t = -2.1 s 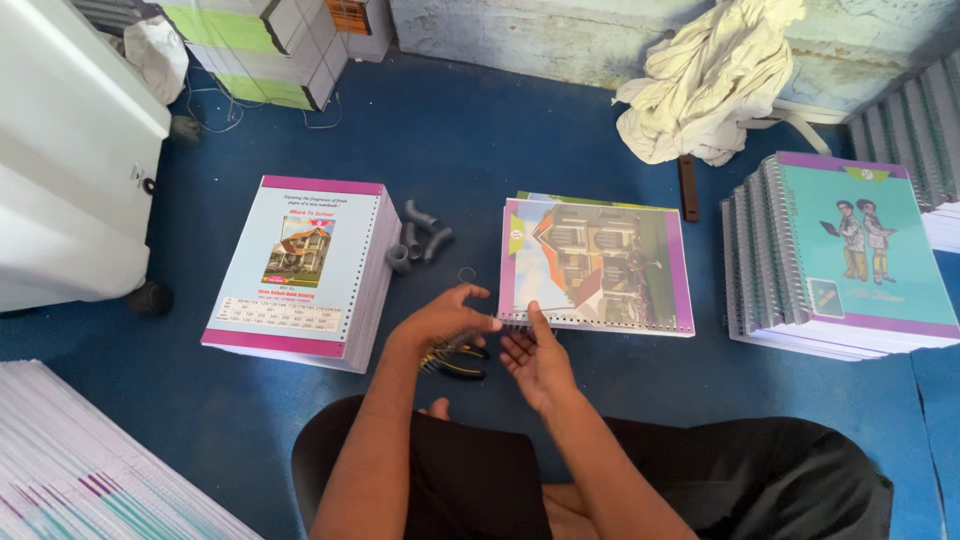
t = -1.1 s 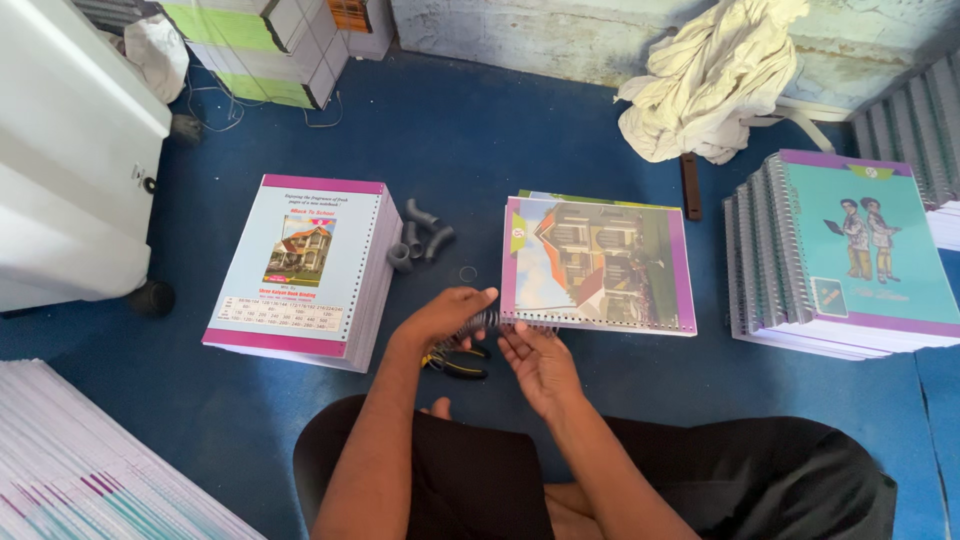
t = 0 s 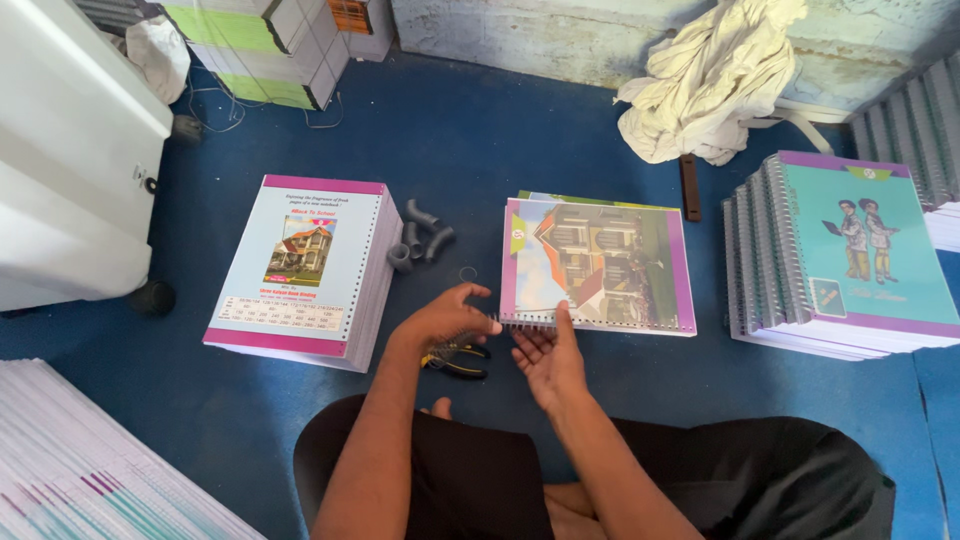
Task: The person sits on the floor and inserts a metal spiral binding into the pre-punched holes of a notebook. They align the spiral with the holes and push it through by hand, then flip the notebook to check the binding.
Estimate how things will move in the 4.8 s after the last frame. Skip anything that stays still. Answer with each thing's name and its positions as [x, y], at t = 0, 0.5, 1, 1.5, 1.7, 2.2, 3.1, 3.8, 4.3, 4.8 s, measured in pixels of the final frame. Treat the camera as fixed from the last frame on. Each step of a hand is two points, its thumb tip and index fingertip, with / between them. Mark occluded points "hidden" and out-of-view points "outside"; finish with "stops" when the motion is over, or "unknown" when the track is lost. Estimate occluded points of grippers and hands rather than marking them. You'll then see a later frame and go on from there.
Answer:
left hand: [496, 332]/[485, 295] [506, 329]/[494, 304] [496, 301]/[489, 332] [502, 327]/[491, 333] [497, 305]/[490, 333] [498, 332]/[489, 299] [493, 305]/[490, 307] [501, 310]/[487, 302] [498, 344]/[491, 294] [492, 298]/[487, 303]
right hand: [564, 304]/[535, 319] [535, 314]/[531, 319] [524, 324]/[528, 312] [540, 306]/[524, 328] [533, 323]/[530, 317] [542, 307]/[528, 333] [555, 315]/[540, 316] [544, 312]/[530, 314] [541, 310]/[529, 325] [533, 321]/[536, 317]

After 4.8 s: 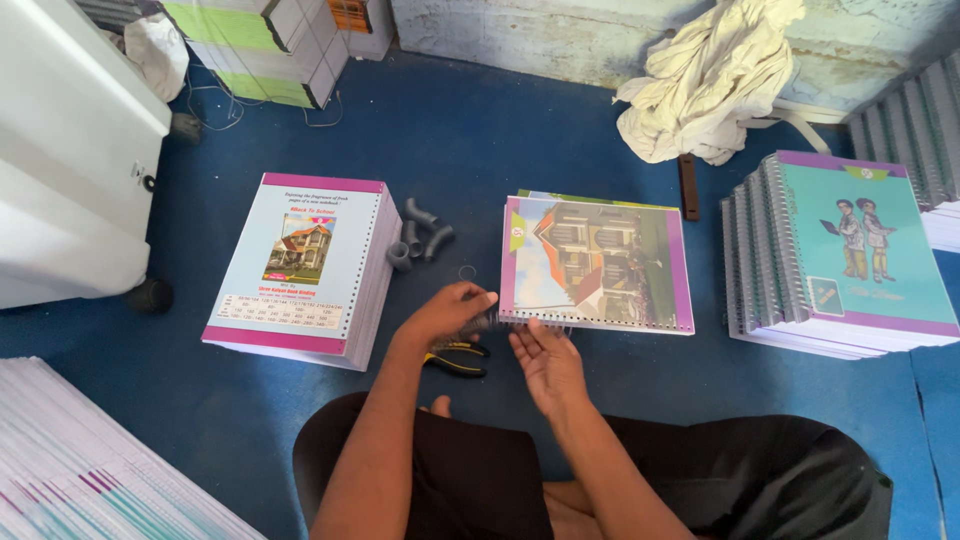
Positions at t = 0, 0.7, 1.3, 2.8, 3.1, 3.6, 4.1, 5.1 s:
grey metal spiral binding coil: [492, 320] [499, 322] [506, 325] [506, 325] [504, 326] [510, 328] [502, 325] [503, 324]
left hand: [493, 296]/[488, 301] [524, 322]/[524, 346] [514, 305]/[522, 321] [513, 316]/[508, 319] [509, 305]/[518, 314] [511, 320]/[509, 320] [508, 308]/[515, 315] [516, 318]/[504, 316]
right hand: [534, 319]/[537, 316] [542, 307]/[528, 327] [564, 324]/[553, 322] [572, 319]/[557, 326] [569, 322]/[551, 329] [574, 313]/[553, 336] [565, 324]/[564, 327] [568, 310]/[555, 322]

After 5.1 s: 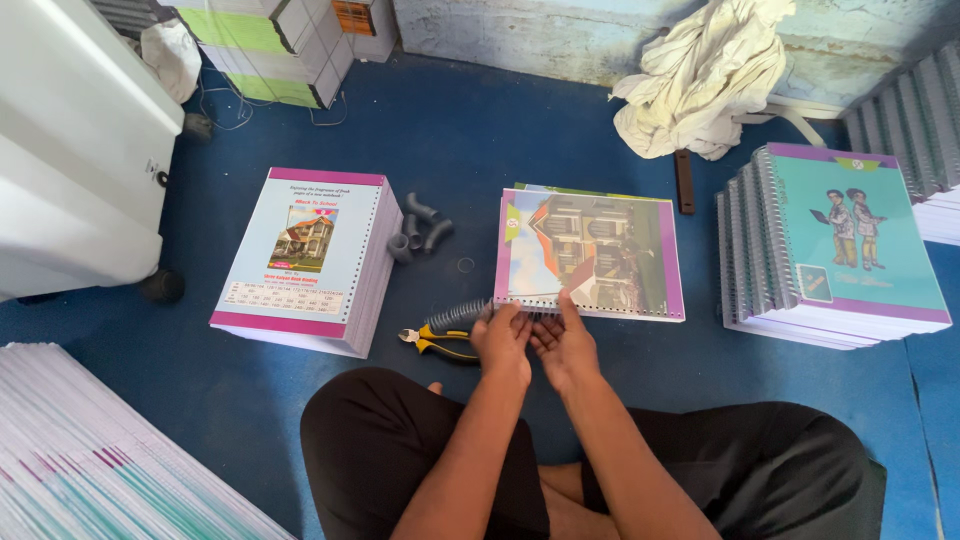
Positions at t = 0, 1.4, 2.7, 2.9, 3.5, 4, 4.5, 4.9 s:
right hand: [565, 294]/[552, 308] [553, 299]/[553, 312] [571, 304]/[555, 309] [572, 308]/[555, 310] [569, 304]/[552, 314] [552, 314]/[559, 300] [559, 302]/[550, 307] [543, 314]/[547, 308]

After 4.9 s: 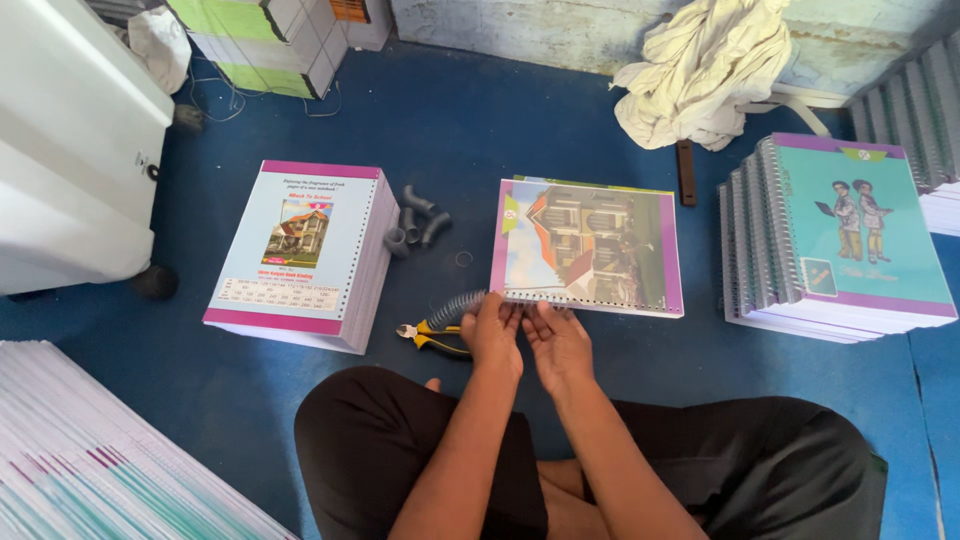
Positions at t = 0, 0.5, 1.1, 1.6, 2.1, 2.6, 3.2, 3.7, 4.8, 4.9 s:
left hand: [497, 292]/[490, 293] [507, 282]/[506, 295] [507, 290]/[510, 298] [497, 288]/[508, 290] [510, 283]/[510, 298] [501, 293]/[502, 296] stops
right hand: [544, 305]/[549, 299] [540, 304]/[548, 292] [556, 291]/[543, 303] [574, 296]/[557, 300] [552, 305]/[559, 287] [562, 287]/[549, 299] [554, 288]/[548, 306] [549, 298]/[549, 300] [581, 290]/[559, 305] [583, 288]/[560, 305]

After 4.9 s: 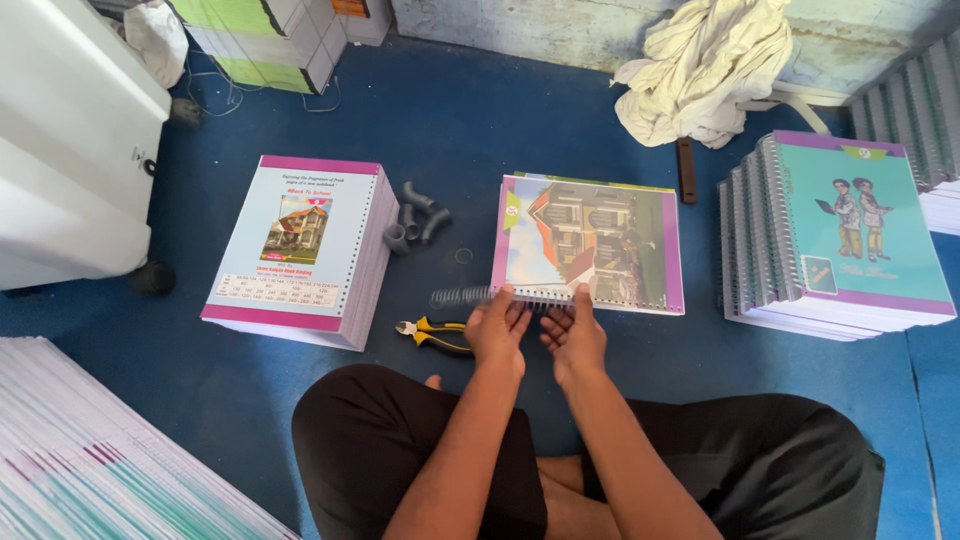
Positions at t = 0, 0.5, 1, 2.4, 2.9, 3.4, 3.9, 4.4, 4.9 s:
right hand: [583, 288]/[560, 305] [564, 293]/[559, 305] [581, 286]/[562, 300] [557, 297]/[558, 296] [557, 300]/[563, 288] [573, 282]/[554, 296] [589, 285]/[568, 298] [564, 297]/[568, 299] [564, 292]/[562, 288]

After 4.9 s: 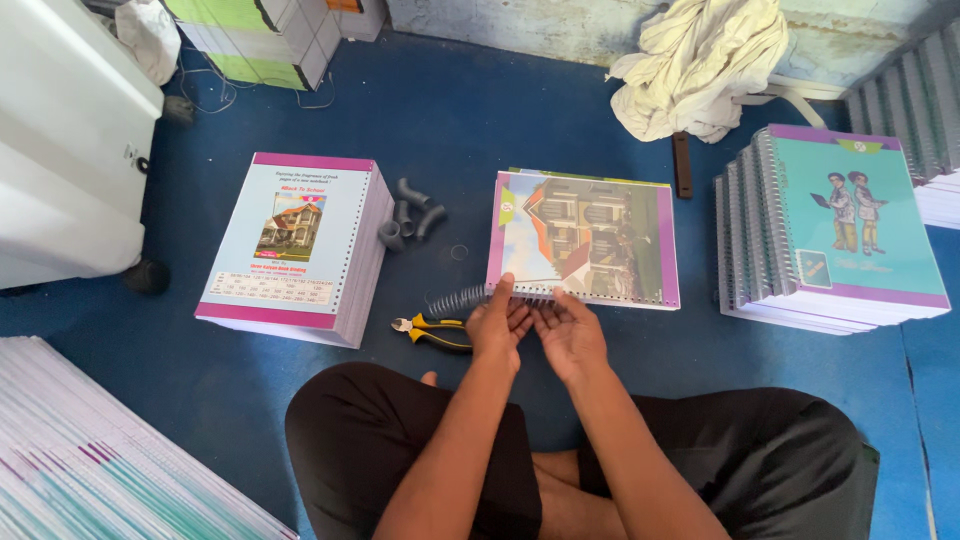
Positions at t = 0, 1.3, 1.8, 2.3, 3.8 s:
right hand: [560, 290]/[558, 286] [567, 273]/[556, 304] [559, 301]/[562, 288] [570, 290]/[558, 298] [592, 294]/[570, 298]

